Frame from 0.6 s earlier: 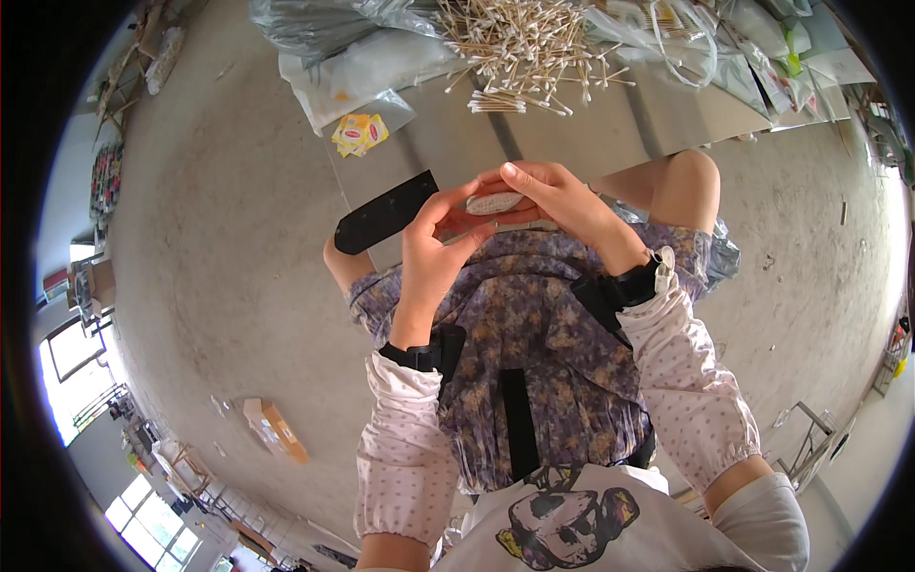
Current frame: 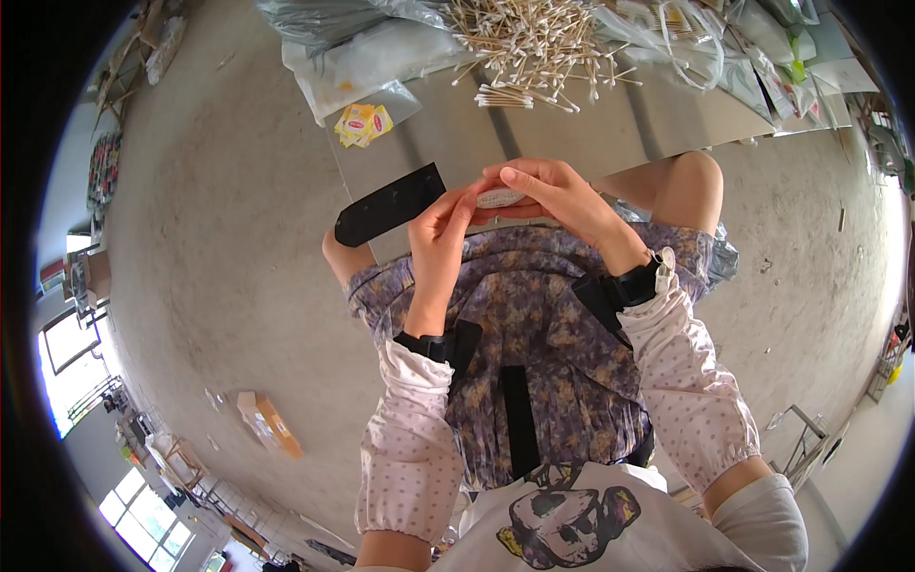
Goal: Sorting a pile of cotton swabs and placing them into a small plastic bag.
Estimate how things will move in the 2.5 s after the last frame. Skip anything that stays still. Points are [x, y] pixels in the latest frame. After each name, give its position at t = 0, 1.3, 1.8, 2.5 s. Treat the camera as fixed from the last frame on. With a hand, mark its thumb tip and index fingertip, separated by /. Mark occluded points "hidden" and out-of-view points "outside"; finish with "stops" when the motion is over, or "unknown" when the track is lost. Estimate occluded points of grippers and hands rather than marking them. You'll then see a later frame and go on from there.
small clear plastic bag of cotton swabs: [499, 199] [504, 178] [505, 178] [486, 209]
left hand: [474, 196]/[483, 183] [470, 215]/[458, 203] [479, 221]/[459, 211] [473, 228]/[466, 188]
right hand: [503, 168]/[483, 178] [489, 224]/[487, 175] [489, 215]/[494, 172] [493, 228]/[475, 181]

